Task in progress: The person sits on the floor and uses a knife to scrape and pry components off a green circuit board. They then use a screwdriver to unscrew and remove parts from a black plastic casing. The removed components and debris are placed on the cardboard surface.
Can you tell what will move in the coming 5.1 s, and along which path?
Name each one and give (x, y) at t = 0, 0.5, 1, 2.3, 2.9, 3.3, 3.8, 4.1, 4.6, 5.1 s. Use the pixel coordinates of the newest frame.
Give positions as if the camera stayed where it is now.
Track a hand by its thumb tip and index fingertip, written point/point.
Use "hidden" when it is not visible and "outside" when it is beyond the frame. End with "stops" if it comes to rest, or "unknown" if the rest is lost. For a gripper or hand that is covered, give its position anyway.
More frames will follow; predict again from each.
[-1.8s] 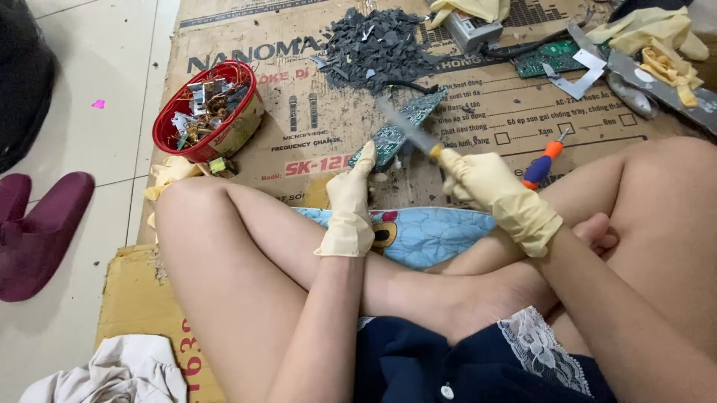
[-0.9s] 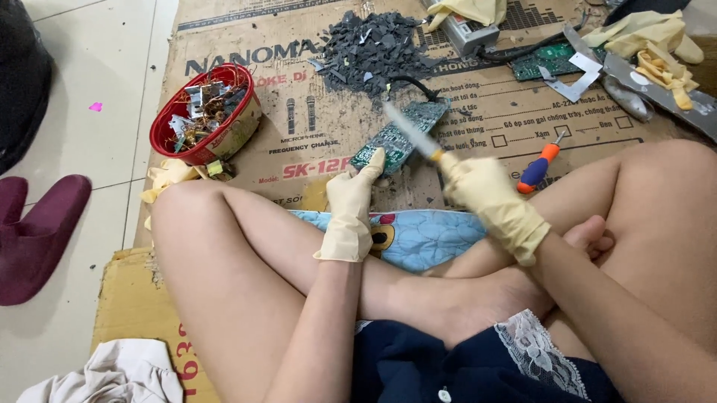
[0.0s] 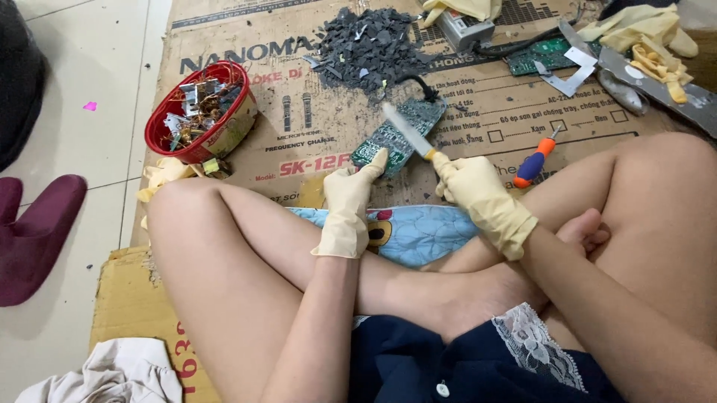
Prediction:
yellow-handled knife: (430, 153) (470, 124) (435, 140) (418, 168) (419, 166) (417, 161) (422, 167) (422, 166) (421, 164) (420, 160)
left hand: (375, 157)/(364, 179) (381, 158)/(371, 179) (376, 157)/(366, 177) (349, 170)/(354, 195) (350, 177)/(359, 201) (348, 180)/(360, 204) (344, 182)/(358, 209) (364, 204)/(342, 192) stops
right hand: (430, 153)/(433, 187) (473, 126)/(462, 159) (446, 149)/(441, 166) (417, 168)/(427, 149) (419, 167)/(423, 142) (412, 164)/(413, 152) (423, 168)/(426, 148) (421, 168)/(422, 146) (421, 166)/(423, 143) (415, 161)/(418, 151)

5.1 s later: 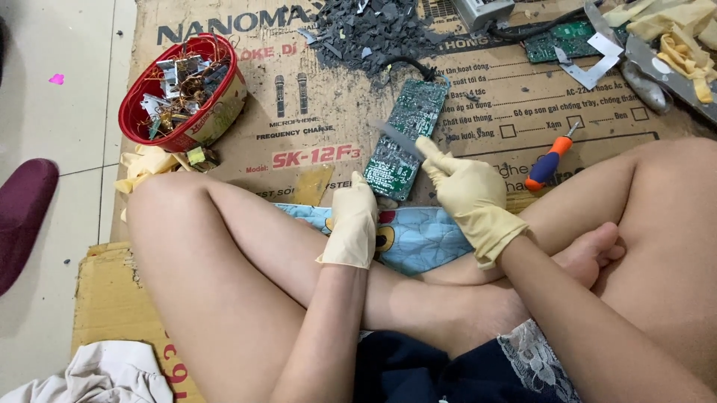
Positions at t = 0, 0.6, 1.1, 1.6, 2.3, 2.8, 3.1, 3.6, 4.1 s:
yellow-handled knife: (428, 161) (426, 164) (425, 166) (425, 162) (423, 160) (432, 170) (432, 170) (427, 172) (452, 150)
left hand: (365, 198)/(340, 179) (349, 175)/(351, 195) (358, 196)/(345, 182) (361, 184)/(347, 193) (357, 171)/(337, 189) (352, 192)/(345, 176) (345, 175)/(343, 189) (348, 171)/(351, 197) (359, 172)/(363, 202)
right hand: (423, 163)/(426, 149) (426, 168)/(426, 141) (421, 167)/(423, 145) (417, 165)/(420, 152) (419, 164)/(424, 147) (432, 176)/(430, 163) (430, 176)/(434, 164) (426, 173)/(430, 164) (445, 158)/(449, 150)

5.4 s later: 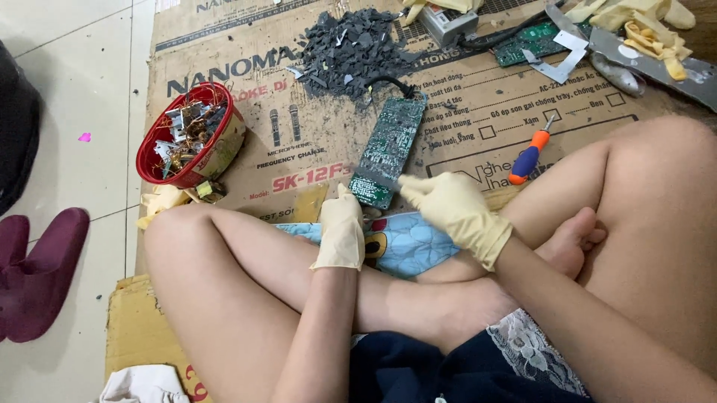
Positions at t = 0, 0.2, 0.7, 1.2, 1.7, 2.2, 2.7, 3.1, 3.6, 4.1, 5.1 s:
yellow-handled knife: (403, 186) (402, 187) (410, 182) (438, 154) (435, 149) (431, 141) (408, 172) (421, 160) (407, 173) (427, 157) (416, 172)
left hand: (340, 186)/(344, 210) (340, 186)/(344, 210) (337, 185)/(341, 210) (345, 203)/(335, 199) (339, 182)/(347, 209) (343, 199)/(334, 199) (341, 189)/(338, 206) (334, 183)/(340, 204) (337, 179)/(338, 205) (343, 192)/(328, 195) (336, 182)/(337, 202)
right hand: (402, 185)/(403, 183) (405, 185)/(406, 180) (407, 177)/(419, 198) (432, 151)/(436, 163) (427, 164)/(434, 153) (425, 148)/(436, 162) (412, 169)/(419, 191) (417, 163)/(425, 193) (409, 174)/(419, 193) (416, 167)/(428, 188) (412, 175)/(424, 195)

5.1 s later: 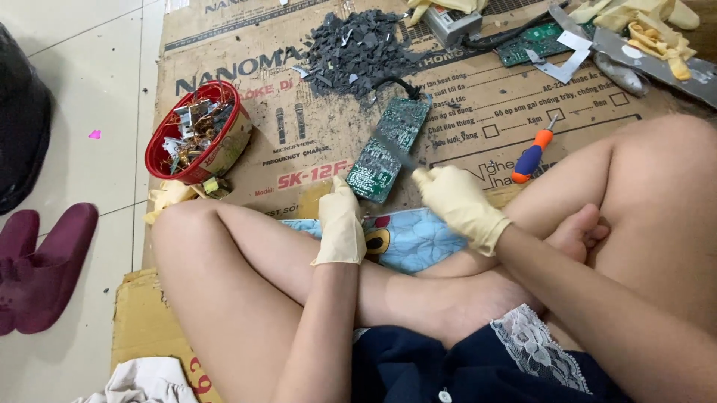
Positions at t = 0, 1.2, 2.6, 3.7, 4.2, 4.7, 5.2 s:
yellow-handled knife: (416, 171) (411, 171) (402, 180) (403, 177) (419, 151) (406, 154) (395, 181)
left hand: (337, 182)/(338, 202) (340, 193)/(333, 194) (333, 177)/(339, 204) (334, 190)/(329, 197) (334, 191)/(330, 203) (336, 199)/(326, 195) (330, 182)/(340, 206)
right hand: (412, 174)/(424, 194) (406, 171)/(420, 200) (396, 180)/(411, 218) (397, 181)/(409, 213) (418, 168)/(427, 191) (398, 158)/(415, 198) (391, 180)/(404, 220)

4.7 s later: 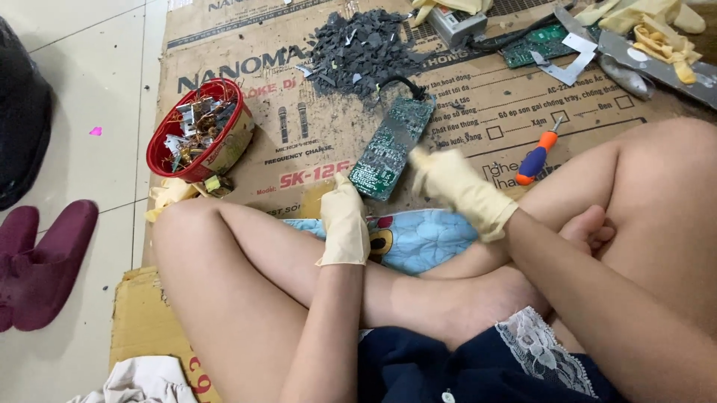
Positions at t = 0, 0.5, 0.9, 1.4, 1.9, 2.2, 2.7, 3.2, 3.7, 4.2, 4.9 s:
yellow-handled knife: (413, 151) (402, 179) (421, 151) (403, 178) (410, 173) (404, 181) (416, 162) (390, 192) (394, 185) (395, 183) (413, 169)
left hand: (342, 196)/(330, 192) (336, 179)/(345, 203) (344, 195)/(335, 194) (341, 190)/(334, 192) (336, 183)/(342, 200) (338, 181)/(341, 202) (341, 184)/(339, 200) (343, 196)/(332, 191) (336, 176)/(340, 201) (344, 189)/(335, 194) (332, 178)/(343, 203)
right hand: (406, 156)/(422, 196) (397, 178)/(410, 218) (421, 151)/(419, 188) (401, 177)/(411, 213) (409, 176)/(415, 213) (402, 178)/(411, 214) (411, 164)/(412, 198) (390, 191)/(402, 226) (390, 184)/(403, 222) (391, 182)/(405, 218) (412, 174)/(423, 206)

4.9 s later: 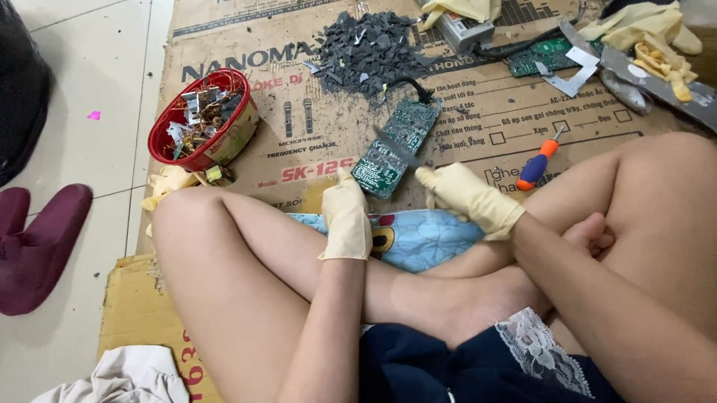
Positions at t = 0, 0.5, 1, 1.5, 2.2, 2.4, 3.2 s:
green circuit board with black cable: (395, 148) (397, 149) (400, 148) (398, 148) (387, 137) (378, 144) (373, 142)
yellow-handled knife: (419, 169) (433, 157) (432, 164) (417, 177) (463, 145) (460, 137) (460, 145)
left hand: (338, 173)/(347, 200) (343, 172)/(347, 197) (347, 187)/(338, 185) (344, 171)/(348, 194) (352, 183)/(355, 190) (352, 185)/(366, 187) (352, 185)/(367, 188)
right hand: (417, 174)/(427, 206) (436, 154)/(434, 192) (428, 164)/(432, 198) (413, 176)/(427, 217) (463, 146)/(447, 177) (448, 145)/(444, 157) (457, 149)/(449, 170)

